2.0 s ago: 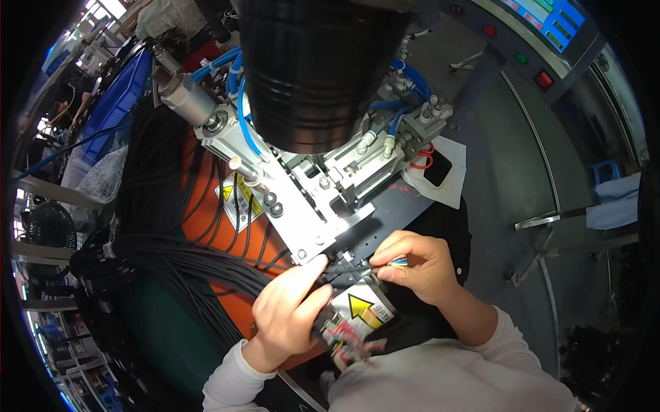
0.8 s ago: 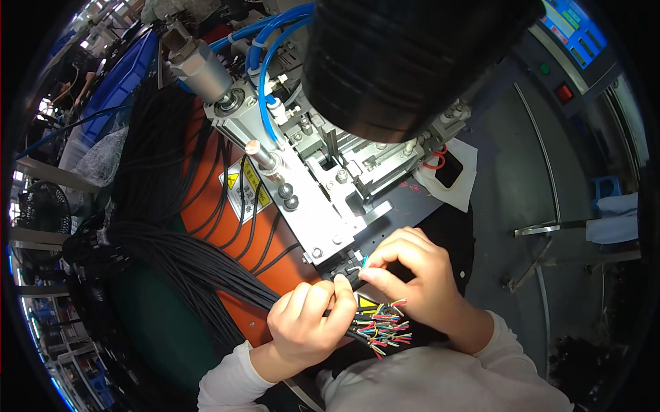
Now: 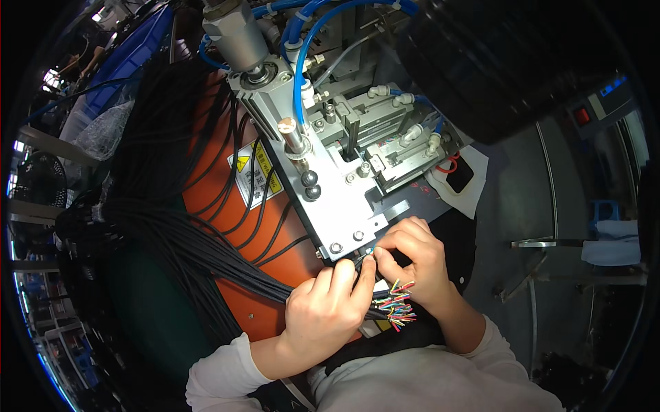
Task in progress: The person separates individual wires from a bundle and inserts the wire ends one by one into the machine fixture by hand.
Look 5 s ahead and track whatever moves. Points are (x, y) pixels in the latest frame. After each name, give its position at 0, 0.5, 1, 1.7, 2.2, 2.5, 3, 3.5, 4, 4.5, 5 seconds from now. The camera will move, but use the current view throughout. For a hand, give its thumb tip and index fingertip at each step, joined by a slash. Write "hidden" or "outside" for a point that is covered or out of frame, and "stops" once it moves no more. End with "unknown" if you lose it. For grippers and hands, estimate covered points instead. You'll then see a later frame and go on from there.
left hand: (351, 280)/(368, 259) (352, 274)/(359, 255) (352, 286)/(352, 272) (363, 299)/(358, 281) (356, 295)/(360, 275) (352, 291)/(361, 271) (351, 282)/(366, 268) (351, 282)/(368, 259) (355, 275)/(361, 255) (344, 288)/(351, 267) (361, 299)/(369, 279)
right hand: (377, 251)/(386, 251) (374, 247)/(378, 244) (389, 298)/(388, 290) (365, 296)/(370, 280) (374, 273)/(392, 270) (378, 262)/(394, 262) (389, 272)/(391, 270) (380, 255)/(388, 252) (377, 245)/(383, 244) (389, 303)/(378, 299) (376, 290)/(390, 279)

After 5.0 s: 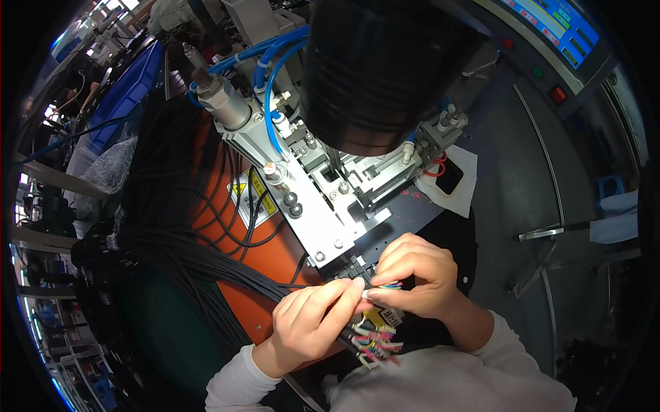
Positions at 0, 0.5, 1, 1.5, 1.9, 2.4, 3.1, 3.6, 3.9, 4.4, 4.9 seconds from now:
bundle of black cables with colored wire ends: (214, 267) (215, 266) (216, 264) (222, 272) (222, 276) (222, 274) (216, 267) (216, 267) (152, 264) (112, 270) (108, 275)
left hand: (354, 303)/(356, 283) (349, 299)/(343, 285) (347, 296)/(349, 279) (346, 296)/(364, 272) (341, 288)/(360, 265) (342, 286)/(349, 267) (340, 295)/(341, 277) (355, 297)/(351, 279) (331, 382)/(307, 313) (58, 263)/(52, 264) unknown
right hand: (366, 293)/(377, 281) (354, 297)/(356, 285) (360, 280)/(376, 275) (375, 265)/(378, 260) (371, 258)/(378, 258) (364, 257)/(370, 252) (360, 311)/(348, 302) (367, 294)/(373, 272) (313, 342)/(307, 321) (308, 337)/(309, 335) (312, 338)/(309, 330)

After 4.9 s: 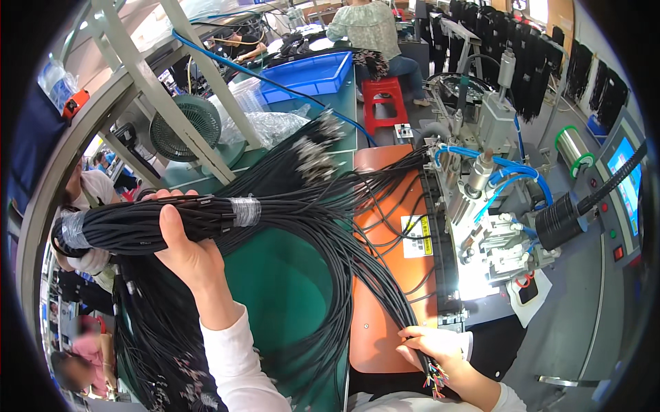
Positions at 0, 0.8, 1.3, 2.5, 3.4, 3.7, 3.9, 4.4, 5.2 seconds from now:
bundle of black cables with colored wire ends: (309, 214) (319, 213) (320, 220) (399, 272) (391, 270) (388, 269) (388, 270) (385, 274) (372, 275)
left hand: (167, 206)/(155, 193) (241, 146)/(222, 149) (238, 161)/(230, 181) (443, 337)/(453, 324) (454, 332)/(452, 325) (452, 336)/(451, 331) (452, 335)/(449, 333) (448, 326)/(447, 335) (443, 327)/(461, 317)
right hand: (400, 352)/(408, 343) (399, 351)/(406, 345) (401, 352)/(408, 346) (474, 339)/(480, 330) (464, 324)/(474, 317) (461, 326)/(468, 318) (462, 325)/(473, 321) (468, 322)/(476, 323) (466, 320)/(470, 319)

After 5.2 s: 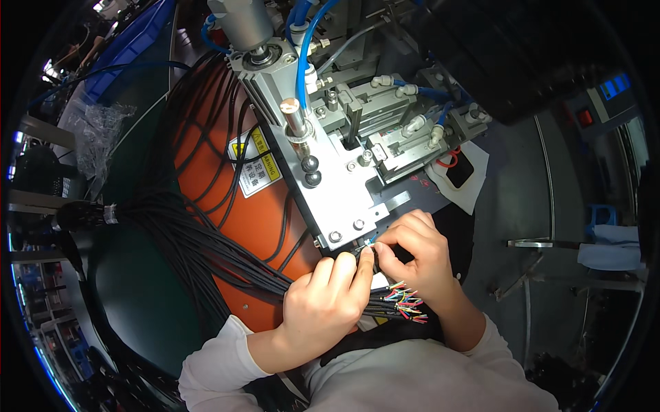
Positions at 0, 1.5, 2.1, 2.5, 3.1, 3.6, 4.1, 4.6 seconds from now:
bundle of black cables with colored wire ends: (211, 247) (153, 229) (205, 241) (209, 242) (211, 246) (208, 241) stops
left hand: (347, 271)/(367, 251) (362, 290)/(371, 264) (362, 284)/(360, 266) (349, 282)/(368, 262) (344, 271)/(367, 250) (350, 264)/(363, 246) (350, 282)/(359, 260) (363, 280)/(360, 263)
right hand: (378, 248)/(383, 246) (388, 268)/(404, 250) (369, 265)/(386, 259) (389, 271)/(393, 265) (378, 245)/(384, 243) (378, 233)/(383, 234) (388, 294)/(382, 290) (368, 272)/(386, 242)

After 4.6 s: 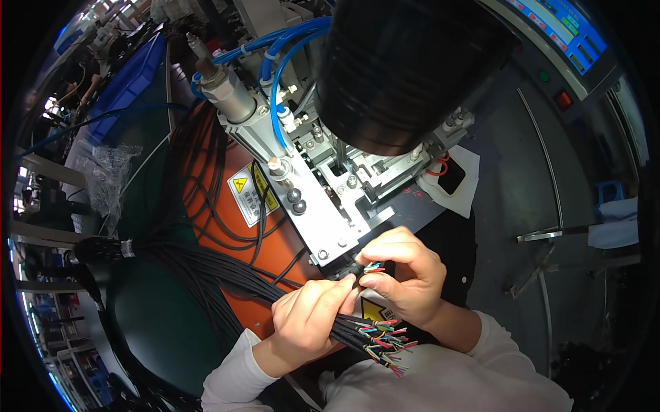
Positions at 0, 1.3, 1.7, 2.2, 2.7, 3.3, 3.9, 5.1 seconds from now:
left hand: (354, 291)/(349, 277) (350, 297)/(366, 268) (339, 285)/(362, 262) (345, 285)/(351, 265) (366, 297)/(364, 270) (357, 296)/(350, 279) (347, 295)/(353, 277) (348, 291)/(365, 267)
right hand: (356, 284)/(367, 255) (376, 258)/(380, 255) (372, 257)/(376, 253) (365, 249)/(371, 249) (381, 291)/(381, 277) (361, 291)/(366, 277) (376, 283)/(387, 275) (370, 255)/(375, 253)

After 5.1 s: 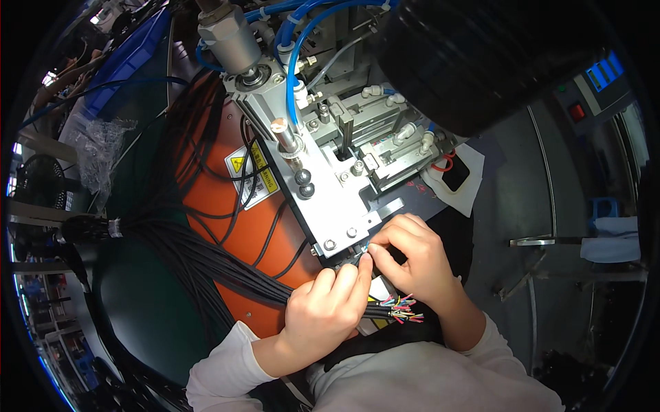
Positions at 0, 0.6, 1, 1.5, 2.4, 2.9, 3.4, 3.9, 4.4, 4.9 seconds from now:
left hand: (348, 285)/(368, 260) (341, 286)/(360, 258) (343, 278)/(356, 256) (341, 282)/(338, 266) (364, 292)/(355, 276) (348, 288)/(359, 270) (350, 287)/(372, 261) (346, 284)/(365, 255) (342, 278)/(350, 259) (367, 288)/(372, 261)
right hand: (374, 248)/(380, 247) (372, 249)/(380, 249) (369, 246)/(371, 249) (395, 299)/(387, 287) (364, 284)/(369, 272) (381, 278)/(393, 266) (381, 251)/(384, 246) (374, 247)/(379, 247) (368, 245)/(373, 243) (382, 293)/(387, 281)

